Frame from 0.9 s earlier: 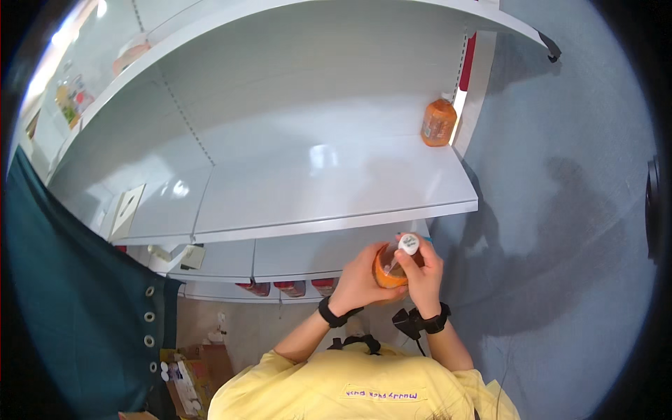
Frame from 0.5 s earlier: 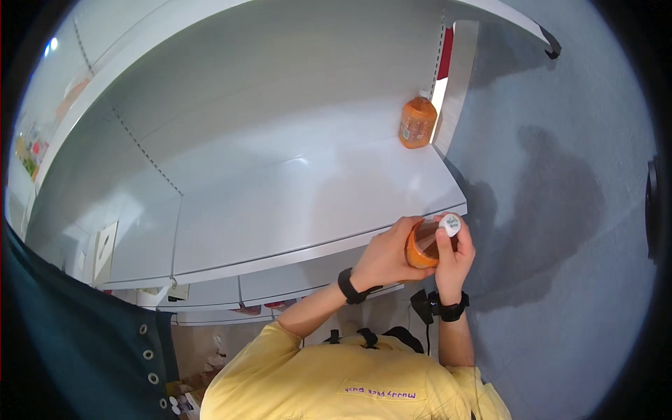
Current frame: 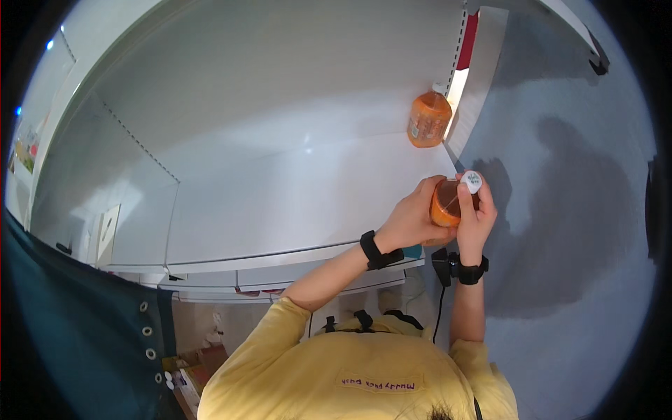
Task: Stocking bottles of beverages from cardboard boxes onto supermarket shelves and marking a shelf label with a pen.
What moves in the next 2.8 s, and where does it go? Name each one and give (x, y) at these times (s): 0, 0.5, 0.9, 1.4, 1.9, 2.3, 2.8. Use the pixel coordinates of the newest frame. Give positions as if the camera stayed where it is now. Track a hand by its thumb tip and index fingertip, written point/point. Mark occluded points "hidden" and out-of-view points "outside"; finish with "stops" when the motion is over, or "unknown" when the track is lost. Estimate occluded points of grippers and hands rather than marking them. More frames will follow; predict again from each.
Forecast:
orange drink bottle with white cap: (452, 203) (449, 157) (441, 148) (436, 142) (436, 141) (434, 144) (439, 140)
left hand: (455, 234)/(442, 179) (455, 179)/(430, 132) (439, 164)/(419, 120) (431, 155)/(416, 117) (434, 155)/(414, 117) (440, 155)/(414, 116) (438, 173)/(409, 142)
right hand: (461, 186)/(466, 174) (454, 140)/(457, 130) (443, 124)/(446, 116) (439, 117)/(442, 109) (457, 114)/(449, 106) (456, 121)/(443, 118) (472, 141)/(469, 128)

